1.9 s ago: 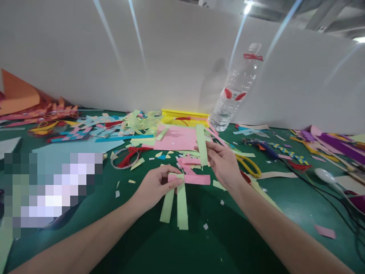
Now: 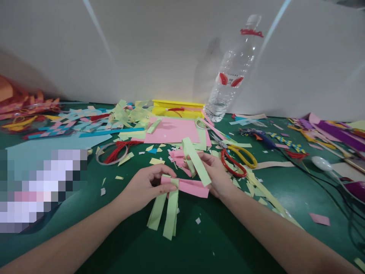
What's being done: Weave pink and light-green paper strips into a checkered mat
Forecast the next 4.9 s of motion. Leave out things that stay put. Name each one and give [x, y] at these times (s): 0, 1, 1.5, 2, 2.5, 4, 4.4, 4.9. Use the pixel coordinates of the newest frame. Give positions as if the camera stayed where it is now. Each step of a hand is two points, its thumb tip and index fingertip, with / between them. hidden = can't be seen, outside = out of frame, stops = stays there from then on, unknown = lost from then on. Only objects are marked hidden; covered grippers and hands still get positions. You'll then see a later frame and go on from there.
pink and light-green paper weave: [173, 196] [174, 203] [175, 203] [173, 200] [164, 183] [167, 177] [168, 181] [170, 181]
folded light-green paper strip: [196, 161] [195, 164] [193, 162] [190, 164] [188, 163] [178, 178] [178, 184] [180, 189]
left hand: [176, 185]/[174, 181] [178, 195]/[177, 187] [180, 195]/[177, 188] [177, 191]/[175, 183] [166, 169]/[163, 166] [167, 166]/[165, 170] [169, 169]/[168, 167] [167, 166]/[169, 160]
right hand: [191, 158]/[189, 158] [187, 162]/[186, 159] [191, 159]/[188, 158] [188, 165]/[186, 160] [202, 153]/[185, 162] [175, 183]/[178, 176] [178, 177]/[176, 167] [182, 168]/[184, 169]

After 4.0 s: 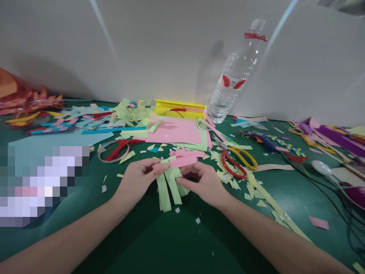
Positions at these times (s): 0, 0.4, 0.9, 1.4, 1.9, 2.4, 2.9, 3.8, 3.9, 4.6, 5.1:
pink and light-green paper weave: [169, 177] [169, 180] [171, 180] [173, 180] [172, 188] [171, 188] [171, 183] [172, 187] [173, 186] [175, 181] [173, 181]
folded light-green paper strip: [179, 177] [178, 184] [180, 189] [184, 186] [185, 192] [184, 192] [185, 187] [187, 189] [185, 189] [186, 186] [184, 186]
left hand: [169, 165]/[167, 169] [170, 168]/[170, 167] [169, 165]/[170, 160] [171, 166]/[170, 166] [172, 172]/[173, 164] [172, 173]/[173, 173] [170, 167]/[167, 164] [171, 171]/[167, 168] [170, 167]/[168, 166] [172, 169]/[172, 166] [169, 167]/[168, 167]
right hand: [176, 182]/[179, 176] [180, 177]/[178, 167] [183, 167]/[185, 169] [185, 166]/[185, 166] [181, 170]/[183, 171] [181, 172]/[182, 171] [184, 167]/[185, 166] stops

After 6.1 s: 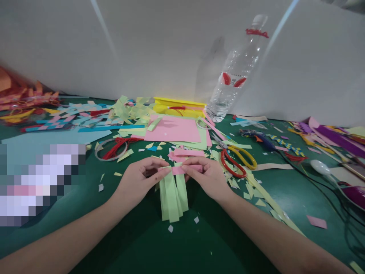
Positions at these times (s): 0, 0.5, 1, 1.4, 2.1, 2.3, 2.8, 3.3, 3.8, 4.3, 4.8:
pink and light-green paper weave: [171, 186] [167, 186] [166, 192] [165, 191] [164, 191] [164, 189] [164, 191] [164, 191] [168, 182] stops
folded light-green paper strip: [181, 189] [181, 189] [177, 198] [178, 199] [175, 200] [174, 198] [172, 201] [174, 202] [177, 190] [177, 194] [179, 195]
left hand: [171, 170]/[168, 170] [170, 170]/[169, 169] [174, 175]/[174, 169] [175, 174]/[175, 174] [175, 174]/[174, 175] [174, 174]/[173, 175] [176, 174]/[173, 175] [175, 175]/[174, 173] [167, 165]/[169, 162] [170, 169]/[168, 167] [171, 168]/[169, 167]
right hand: [182, 168]/[182, 167] [182, 168]/[182, 167] [177, 176]/[177, 174] [180, 172]/[180, 171] [180, 172]/[180, 171] [180, 173]/[180, 172] [177, 176]/[180, 172] [177, 178]/[178, 173] [182, 167]/[184, 165] [180, 172]/[181, 166] [180, 172]/[178, 169]

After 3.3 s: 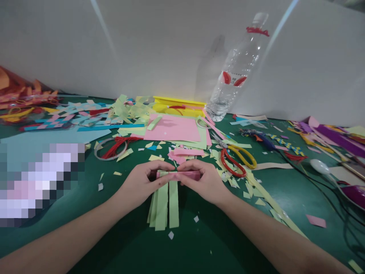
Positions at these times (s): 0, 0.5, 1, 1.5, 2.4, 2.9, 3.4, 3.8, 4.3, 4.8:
pink and light-green paper weave: [164, 190] [168, 181] [168, 184] [168, 184] [170, 188] [170, 188] [168, 190] [168, 189] [168, 190] [168, 194]
folded light-green paper strip: [173, 201] [177, 189] [177, 193] [179, 194] [179, 197] [178, 198] [177, 200] [175, 197] [175, 199] [176, 204]
left hand: [175, 175]/[174, 172] [167, 165]/[169, 161] [169, 169]/[168, 167] [170, 168]/[169, 166] [174, 172]/[168, 172] [172, 171]/[170, 171] [174, 174]/[173, 176] [173, 173]/[171, 175] [175, 174]/[173, 176] [177, 179]/[178, 179]
right hand: [177, 177]/[178, 172] [182, 167]/[184, 165] [180, 171]/[181, 166] [180, 171]/[178, 168] [179, 174]/[177, 171] [179, 174]/[179, 171] [178, 176]/[177, 173] [178, 176]/[177, 169] [178, 176]/[176, 170] [179, 180]/[176, 174]

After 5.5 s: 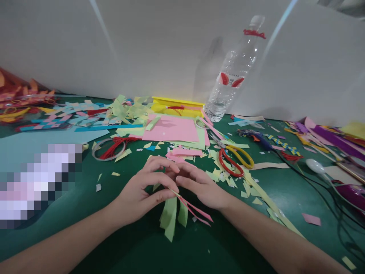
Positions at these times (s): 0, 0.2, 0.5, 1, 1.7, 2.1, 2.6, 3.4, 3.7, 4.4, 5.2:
pink and light-green paper weave: [174, 208] [178, 209] [179, 202] [177, 197] [179, 192] [171, 177] [170, 191] [171, 196] [171, 198] [175, 205] [175, 205]
folded light-green paper strip: [183, 211] [190, 211] [192, 204] [189, 199] [197, 197] [186, 174] [187, 196] [190, 206] [190, 207] [192, 212] [193, 214]
left hand: [174, 188]/[176, 195] [174, 189]/[176, 195] [173, 189]/[177, 192] [170, 184]/[176, 186] [171, 182]/[174, 181] [169, 169]/[166, 171] [173, 179]/[172, 173] [162, 188]/[168, 180] [166, 195]/[172, 180] [168, 193]/[173, 186] [169, 197]/[168, 192]
right hand: [174, 179]/[167, 171] [172, 191]/[165, 181] [176, 188]/[171, 175] [176, 184]/[173, 169] [180, 170]/[169, 180] [196, 155]/[181, 158] [182, 169]/[183, 173] [190, 183]/[190, 178] [186, 195]/[180, 188] [184, 199]/[178, 192] [183, 208]/[177, 201]

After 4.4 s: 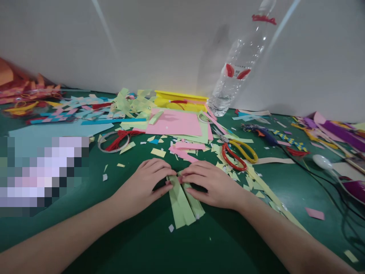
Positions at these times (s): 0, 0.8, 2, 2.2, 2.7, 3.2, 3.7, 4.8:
folded light-green paper strip: [194, 202] [195, 204] [197, 204] [198, 206] [199, 206] [200, 207] [202, 204] [204, 206]
left hand: [170, 184]/[175, 178] [172, 187]/[171, 183] [170, 187]/[172, 181] [170, 187]/[171, 180] [170, 187]/[172, 182] [169, 186]/[170, 187] [169, 185]/[170, 189] [171, 186]/[171, 186]
right hand: [186, 189]/[180, 184] [186, 198]/[180, 192] [184, 196]/[176, 180] [184, 199]/[175, 182] [185, 200]/[176, 182] [184, 200]/[176, 183] [182, 205]/[176, 190] [186, 191]/[179, 185]

